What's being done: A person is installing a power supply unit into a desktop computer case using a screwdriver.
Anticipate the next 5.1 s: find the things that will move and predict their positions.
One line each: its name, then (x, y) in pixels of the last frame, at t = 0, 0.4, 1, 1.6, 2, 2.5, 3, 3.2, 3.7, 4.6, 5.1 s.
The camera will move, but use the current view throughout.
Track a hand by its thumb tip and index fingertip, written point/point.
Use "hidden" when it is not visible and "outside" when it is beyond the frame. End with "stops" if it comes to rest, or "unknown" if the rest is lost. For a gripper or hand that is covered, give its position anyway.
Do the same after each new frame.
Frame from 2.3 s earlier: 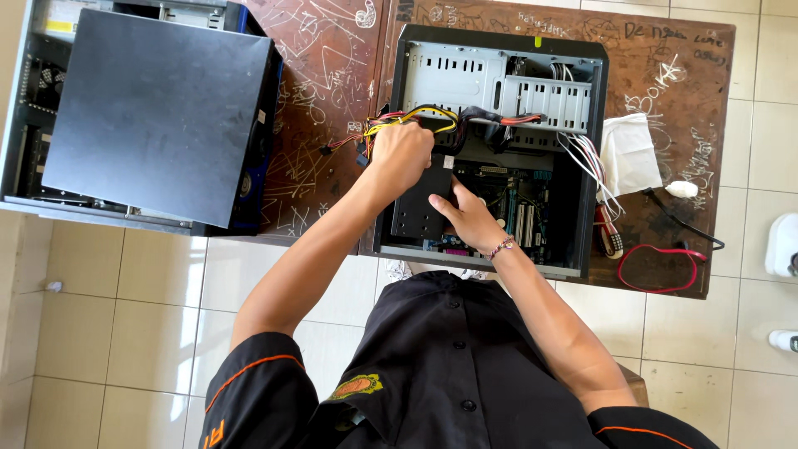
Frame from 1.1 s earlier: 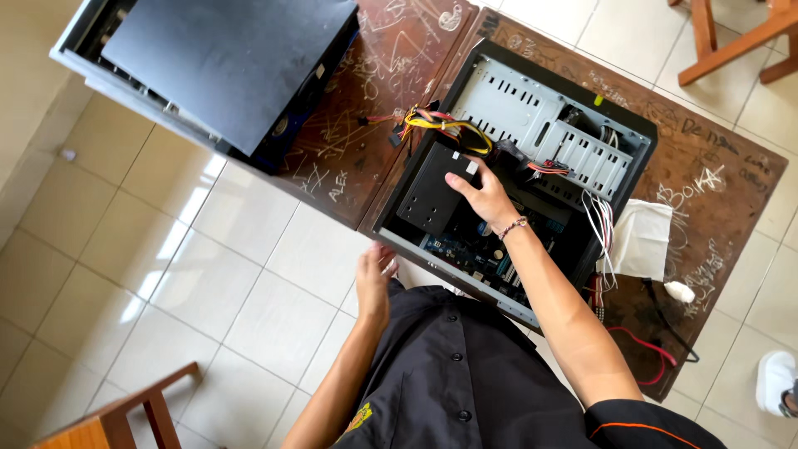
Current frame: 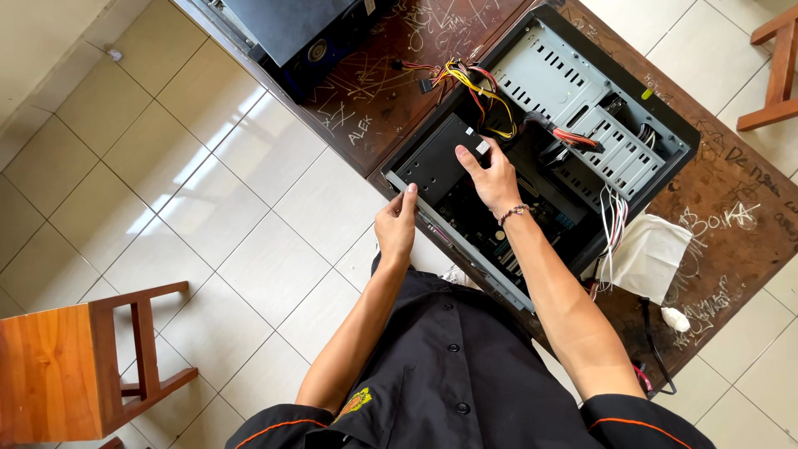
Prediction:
black power supply unit with cables: (443, 158) (447, 160) (445, 161) (444, 162) (446, 159) (451, 156) (472, 149) (462, 149) (457, 150) (457, 151) (453, 158)
left hand: (413, 185)/(403, 195) (406, 195)/(400, 188) (411, 199)/(400, 190) (402, 203)/(394, 192) (417, 201)/(404, 191) (413, 191)/(408, 188) (430, 184)/(416, 180) (409, 176)/(407, 180) (422, 183)/(417, 195) (409, 194)/(406, 180) (423, 195)/(400, 195)
right hand: (459, 146)/(473, 136) (460, 146)/(475, 140) (457, 149)/(473, 141) (458, 148)/(472, 146) (462, 140)/(473, 136) (460, 138)/(471, 129) (493, 131)/(497, 127) (472, 133)/(480, 129) (468, 125)/(501, 117) (460, 115)/(495, 140) (457, 123)/(470, 134)

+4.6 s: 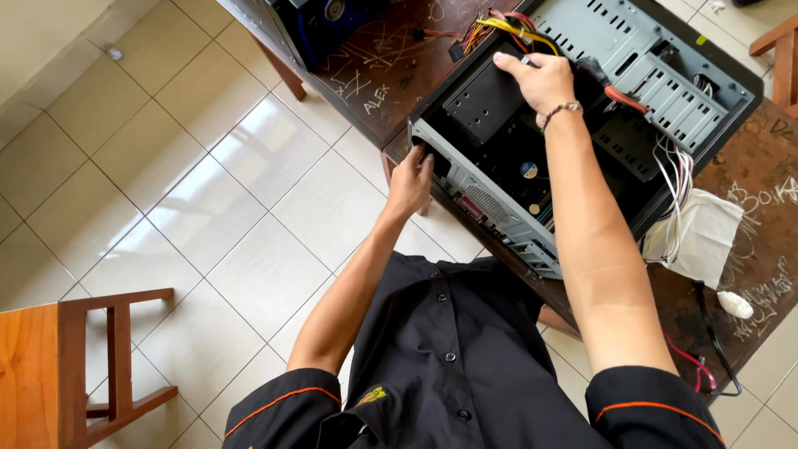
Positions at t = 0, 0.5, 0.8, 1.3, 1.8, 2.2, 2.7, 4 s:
black power supply unit with cables: (490, 97) (485, 107) (482, 105) (496, 108) (509, 123) (512, 122) (511, 114) (492, 91)
left hand: (431, 156)/(426, 144) (444, 163)/(420, 160) (446, 138)/(432, 158) (456, 140)/(452, 111) (437, 161)/(431, 147) (438, 162)/(435, 149) (436, 149)/(441, 142) (451, 106)/(461, 139)
right hand: (495, 55)/(536, 80) (492, 62)/(504, 79) (491, 60)/(504, 78) (510, 54)/(546, 90) (539, 72)/(530, 94) (545, 72)/(530, 90) (544, 61)/(530, 80) (507, 43)/(519, 39)

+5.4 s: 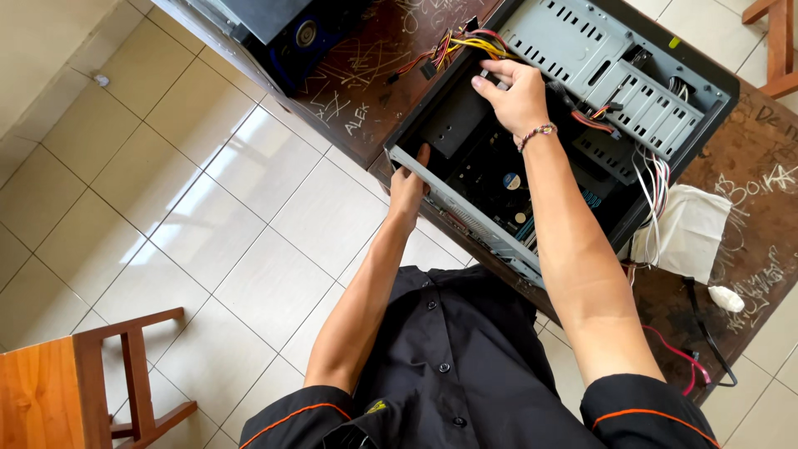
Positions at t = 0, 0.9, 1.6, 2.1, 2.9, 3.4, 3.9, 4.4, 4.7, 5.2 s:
black power supply unit with cables: (455, 121) (445, 132) (446, 132) (448, 129) (448, 137) (450, 137) (450, 136) (460, 133) stops
left hand: (428, 147)/(415, 180) (408, 192)/(411, 168) (401, 197)/(392, 176) (410, 180)/(391, 170) (420, 194)/(391, 175) (418, 190)/(393, 174) (412, 195)/(393, 178) (385, 177)/(378, 171) (385, 142)/(391, 139) (426, 127)/(419, 106)
right hand: (474, 81)/(480, 63) (458, 105)/(466, 121) (454, 105)/(499, 118) (452, 106)/(497, 123) (459, 117)/(466, 117) (461, 101)/(464, 105) (474, 81)/(477, 113) (507, 73)/(497, 85) (544, 108)/(541, 104) (632, 252)/(659, 249)

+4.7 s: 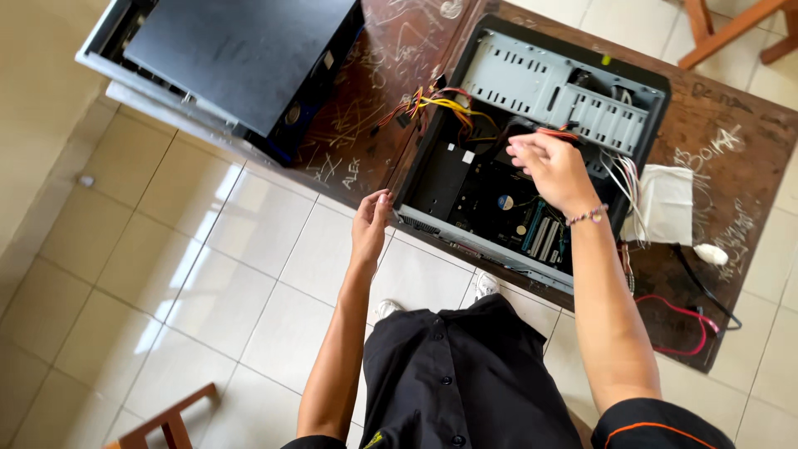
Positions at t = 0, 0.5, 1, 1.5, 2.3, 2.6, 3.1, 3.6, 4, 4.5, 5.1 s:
black power supply unit with cables: (440, 178) (440, 178) (440, 178) (440, 178) (440, 178) (440, 178) (440, 178) (453, 147) stops
open black computer case: (534, 152) (533, 158) (526, 162) (525, 157) (542, 124) (543, 119) (540, 133) stops
left hand: (385, 197)/(388, 191) (418, 179)/(406, 159) (423, 171)/(418, 153) (418, 166)/(415, 147) (430, 140)/(426, 120) (430, 140)/(425, 120) (431, 108)/(431, 91) (465, 125)/(475, 98) (469, 125)/(470, 117) (473, 127)/(475, 120) (476, 128)/(478, 114)
right hand: (514, 145)/(509, 140) (616, 243)/(638, 236) (605, 230)/(622, 227) (600, 239)/(618, 228) (611, 206)/(628, 192) (605, 206)/(622, 192) (546, 166)/(566, 153) (443, 197)/(465, 147) (443, 197)/(460, 154) (443, 196)/(467, 157) (643, 253)/(640, 251)

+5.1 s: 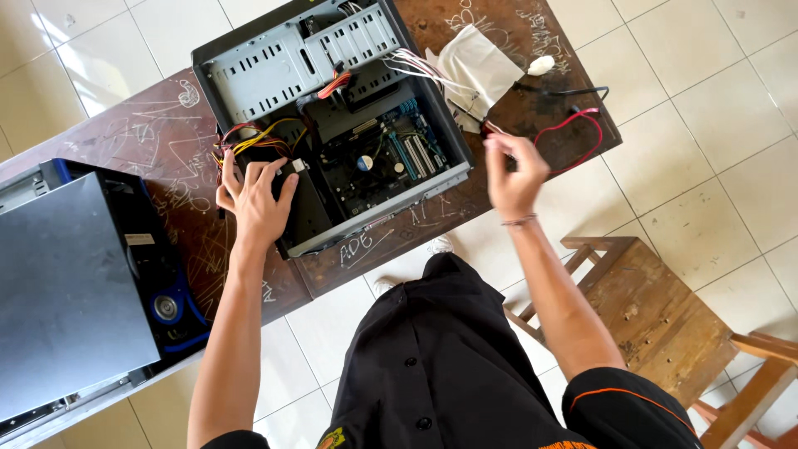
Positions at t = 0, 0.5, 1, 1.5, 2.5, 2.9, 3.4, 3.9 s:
red and white handled screwdriver: (486, 128) (494, 125) (488, 130) (507, 108) (312, 205) (276, 258) (308, 255) (313, 256)
left hand: (295, 176)/(285, 163) (267, 170)/(269, 166) (284, 281)/(289, 276) (262, 291)/(269, 290) (225, 253)/(222, 241) (216, 210)/(215, 192) (257, 199)/(257, 184) (268, 198)/(278, 183)
right hand: (492, 139)/(488, 140) (506, 122)/(507, 116) (477, 135)/(480, 126) (506, 84)/(507, 77) (293, 185)/(290, 171) (255, 249)/(251, 235) (293, 249)/(293, 234) (297, 249)/(296, 234)

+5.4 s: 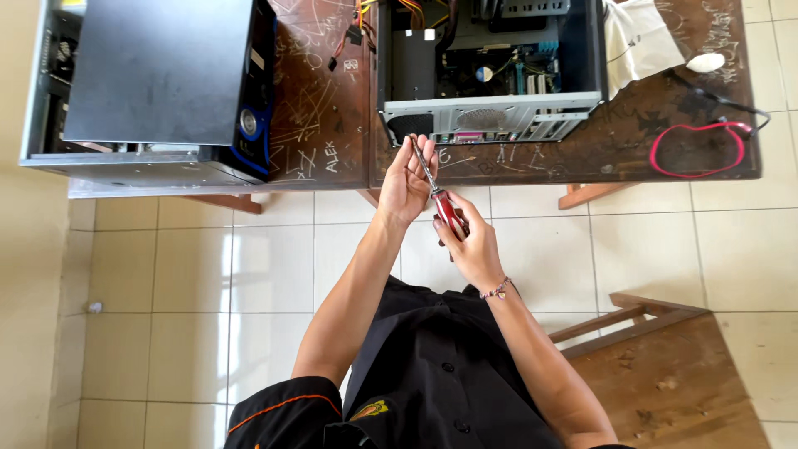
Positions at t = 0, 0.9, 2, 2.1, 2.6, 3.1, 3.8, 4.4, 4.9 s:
red and white handled screwdriver: (440, 200) (427, 192) (394, 186) (394, 190) (393, 181) (391, 186) (386, 187) (444, 204) (447, 207)
small metal screw: (413, 137) (410, 123) (394, 116) (393, 119) (388, 118) hidden hidden hidden hidden
left hand: (408, 141)/(417, 135) (406, 125)/(414, 121) (391, 121)/(399, 118) (391, 124)/(398, 122) (384, 115)/(386, 121) (421, 36)/(410, 22) (424, 32)/(404, 37) (378, 141)/(380, 141) (425, 159)/(422, 157)
right hand: (435, 223)/(446, 195) (423, 212)/(432, 186) (399, 197)/(395, 181) (400, 195)/(389, 182) (382, 200)/(396, 190) (385, 203)/(391, 196) (397, 200)/(373, 196) (440, 218)/(441, 220) (443, 221)/(444, 224)

